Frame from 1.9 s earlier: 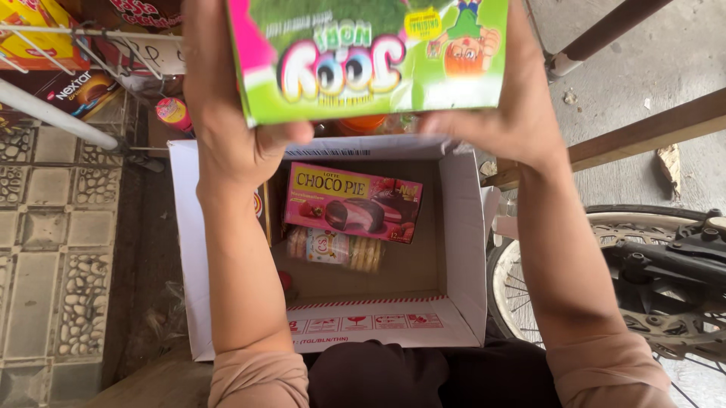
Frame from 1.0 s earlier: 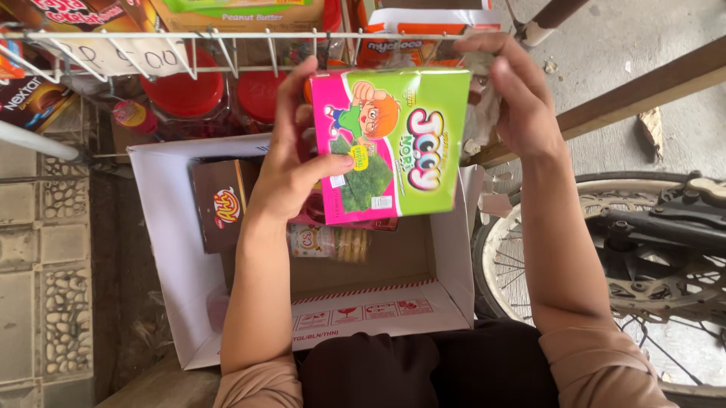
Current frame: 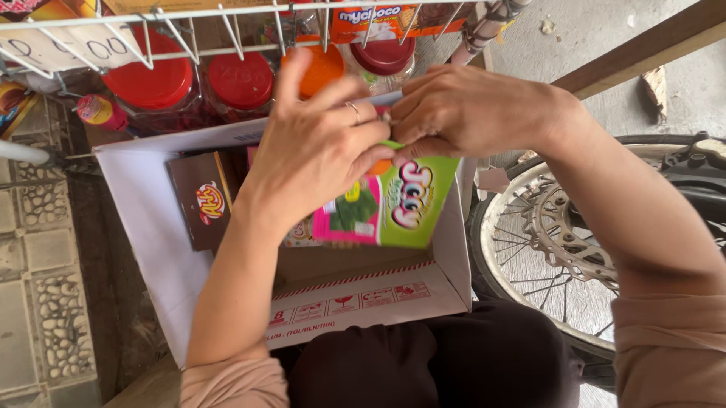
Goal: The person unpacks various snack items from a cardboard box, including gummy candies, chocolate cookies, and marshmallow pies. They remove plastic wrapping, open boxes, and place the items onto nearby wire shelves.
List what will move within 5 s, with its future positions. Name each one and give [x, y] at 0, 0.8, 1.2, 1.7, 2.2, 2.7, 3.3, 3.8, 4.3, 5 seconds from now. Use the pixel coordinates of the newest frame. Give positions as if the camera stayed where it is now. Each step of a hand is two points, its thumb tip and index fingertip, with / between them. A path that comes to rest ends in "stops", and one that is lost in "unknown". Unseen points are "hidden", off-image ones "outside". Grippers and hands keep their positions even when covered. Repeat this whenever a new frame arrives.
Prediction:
green and pink Jooy Nori box: [383, 187] [388, 180] [383, 155] [369, 130] [356, 116] [360, 128] [356, 127] [374, 124] [351, 119] [346, 106]
crumpled white tissue: [386, 116] [392, 122] [398, 103] [395, 82] [417, 73] [406, 88] [412, 110] [449, 146] [401, 115] [486, 136]
left hand: [389, 151]/[382, 136] [374, 130]/[372, 131] [361, 106]/[355, 108] [346, 113]/[295, 64] [344, 125]/[262, 86] [332, 108]/[311, 83] [330, 114]/[300, 94] [346, 113]/[322, 87] [312, 104]/[287, 80] [297, 100]/[321, 84]
right hand: [400, 173]/[391, 160] [407, 151]/[396, 147] [405, 154]/[407, 140] [426, 121]/[421, 104] [390, 153]/[405, 119] [384, 151]/[403, 130] [396, 159]/[408, 127] [409, 172]/[416, 170] [406, 195]/[401, 143] [412, 162]/[428, 151]

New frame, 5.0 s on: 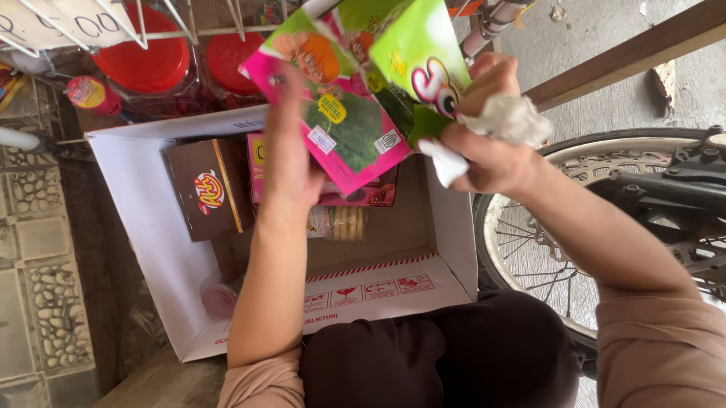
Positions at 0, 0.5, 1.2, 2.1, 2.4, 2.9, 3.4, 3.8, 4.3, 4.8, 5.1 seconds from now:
green and pink Jooy Nori box: [352, 91] [377, 79] [369, 99] [358, 138] [365, 135] [352, 113] [367, 151] [362, 152] [357, 130] [284, 80] [272, 64]
crumpled white tissue: [499, 125] hidden hidden [437, 49] [450, 52] [523, 64] [482, 73] [481, 81] [480, 90] [514, 94] [534, 95]
green and white cardboard box lid: [422, 62] [563, 68] hidden [486, 162] [504, 167] [492, 128] [499, 135] [485, 188] [478, 164] [593, 102] [591, 124]
left hand: [300, 83]/[325, 67] [367, 124]/[368, 97] [348, 146]/[334, 83] [300, 111]/[318, 110] [300, 102]/[331, 95] [272, 96]/[300, 83] [314, 139]/[327, 95] [299, 122]/[320, 94] [278, 96]/[308, 73] [205, 92]/[233, 50] [209, 88]/[235, 47]
right hand: [420, 151]/[437, 140] [588, 41]/[571, 49] unknown

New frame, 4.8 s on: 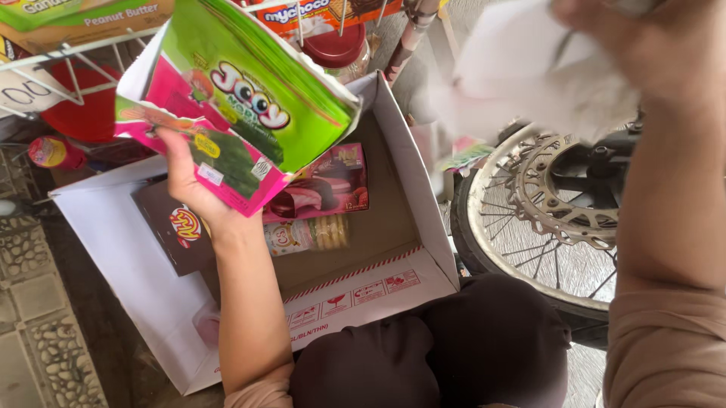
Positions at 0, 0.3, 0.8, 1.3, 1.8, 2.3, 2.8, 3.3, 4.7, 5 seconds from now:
green and pink Jooy Nori box: [233, 108] [232, 92] [333, 105] [352, 99] [336, 104] [344, 114] [339, 112] [320, 113] [408, 117] [476, 101]
brown Ahh snack box: [179, 224] [179, 224] [179, 224] [179, 224] [179, 224] [179, 224] [179, 224] [179, 224] [180, 212] [206, 204]
crumpled white tissue: [455, 84] [475, 82] [508, 79] [431, 136] [507, 85] [533, 98] [424, 92] [460, 73] hidden hidden
green and white cardboard box lid: [533, 79] [554, 96] [436, 130] stops
left hand: [153, 134]/[177, 88] [156, 130]/[179, 85] [243, 119]/[277, 85] [263, 114]/[294, 101] [268, 115]/[293, 109] [292, 136]/[313, 114] [316, 144]/[310, 112] [274, 142]/[284, 104] [210, 205]/[118, 179] [226, 212]/[143, 158]
right hand: [554, 23]/[555, 17] [547, 65]/[552, 57] [466, 93]/[463, 73] [439, 151]/[435, 141] [501, 61]/[498, 74] [481, 89]/[485, 71] [439, 77]/[442, 28] [461, 73]/[422, 65] [478, 88]/[480, 81] [543, 71]/[545, 76]

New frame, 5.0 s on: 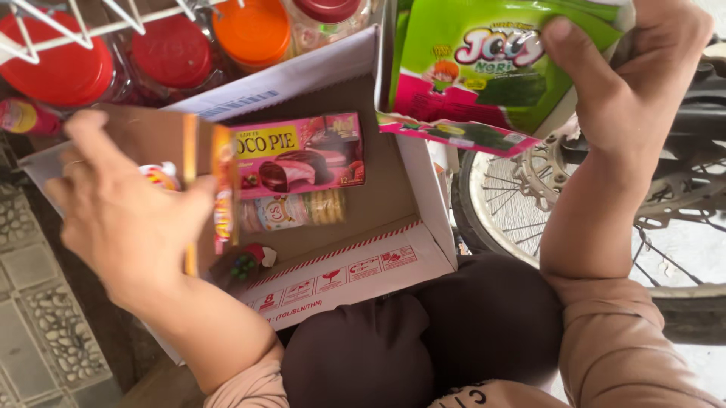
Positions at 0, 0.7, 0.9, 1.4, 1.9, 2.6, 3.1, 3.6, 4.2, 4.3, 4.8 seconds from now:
green and pink Jooy Nori box: [488, 68] [332, 231] [309, 238] [359, 258] stops
brown Ahh snack box: [165, 187] [172, 190] [164, 184] [261, 160] [328, 116] [299, 104] [309, 93] [391, 54] [362, 49] [363, 63] [360, 69]
crumpled white tissue: hidden hidden hidden [392, 170] hidden hidden hidden hidden [356, 161] [365, 152] [419, 97]
left hand: [204, 190]/[104, 129] [215, 191]/[94, 109] [207, 188]/[74, 102] [234, 150]/[139, 52] [273, 110]/[184, 20] [234, 101]/[142, 26] [328, 166]/[124, 23] [434, 197]/[239, 196] [388, 153]/[300, 119] [399, 167]/[305, 131] [386, 169]/[291, 126]
right hand: [569, 33]/[571, 39] [364, 193]/[361, 178] [353, 197]/[352, 180] [380, 145]/[382, 89] [347, 197]/[293, 169] [377, 148]/[353, 145] [417, 61]/[359, 44] [410, 91]/[379, 78] [411, 152]/[345, 114] [437, 97]/[366, 34] [422, 111]/[347, 59]

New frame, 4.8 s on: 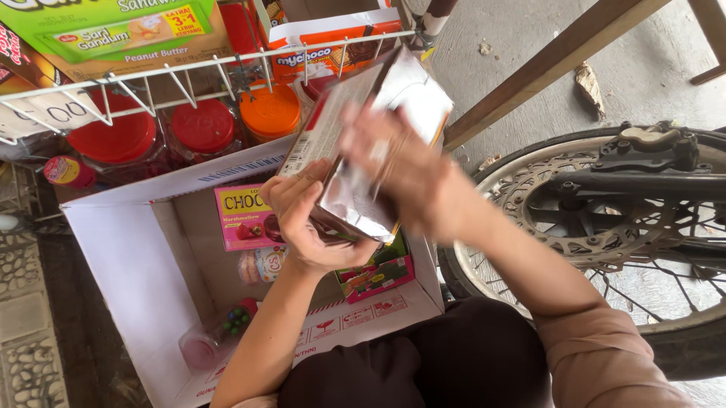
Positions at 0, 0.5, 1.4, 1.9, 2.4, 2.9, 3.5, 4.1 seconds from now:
brown Ahh snack box: [365, 145] [370, 212] [409, 302] [406, 305] [400, 295] [410, 297] [410, 297] [405, 296]
crumpled white tissue: [410, 166] [455, 122] hidden hidden hidden hidden [440, 226] hidden
left hand: [384, 220]/[316, 185] [360, 208]/[315, 125] [396, 279]/[358, 262] [391, 266]/[394, 257] [380, 257]/[379, 258] [392, 259]/[394, 255] stops
right hand: [412, 176]/[358, 139] [476, 124]/[436, 112] [410, 286]/[409, 253] [405, 258]/[418, 241] [420, 271]/[435, 242] [448, 305]/[426, 266] [462, 321]/[438, 291] [453, 325]/[449, 304]

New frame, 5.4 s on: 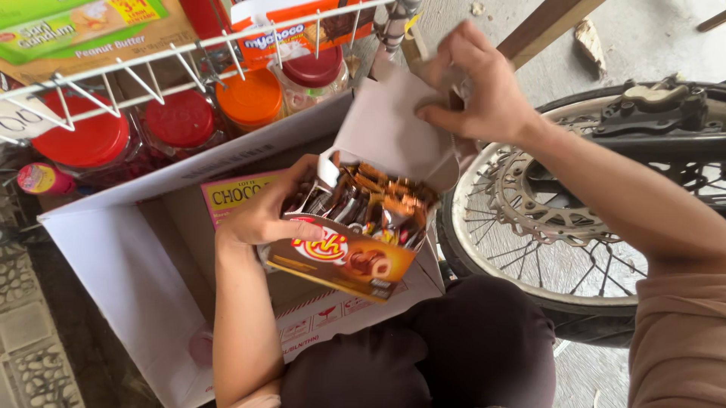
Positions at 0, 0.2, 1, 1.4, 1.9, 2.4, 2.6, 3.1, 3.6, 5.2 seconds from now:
brown Ahh snack box: [349, 232] [344, 251] [352, 251] [297, 226] [278, 235] [312, 245] [331, 231] [314, 205] [313, 173] outside
crumpled white tissue: hidden hidden hidden hidden hidden [362, 214] [374, 163] [450, 115] hidden hidden
brown and white cardboard box lid: [397, 125] [406, 180] [426, 200] [465, 101] [506, 124] [439, 206] stops
green Sari Gandum box: [85, 32] [85, 32] [85, 32] [85, 32] [85, 32] [85, 32] [85, 32] [85, 32] [85, 32] outside
left hand: [322, 241]/[336, 168] [310, 250]/[336, 178] [292, 243]/[327, 172] [243, 232]/[252, 170] [235, 246]/[241, 173] [326, 254]/[312, 176] [340, 243]/[322, 165] [301, 234]/[271, 155] [292, 215]/[249, 137] [25, 229]/[11, 286]
right hand: [431, 114]/[432, 93] [390, 165]/[360, 129] [347, 179]/[389, 150] [457, 10]/[478, 34] [458, 54]/[479, 34] [356, 205]/[334, 194] [364, 150]/[353, 151] [443, 114]/[442, 95] [366, 138]/[346, 104] outside

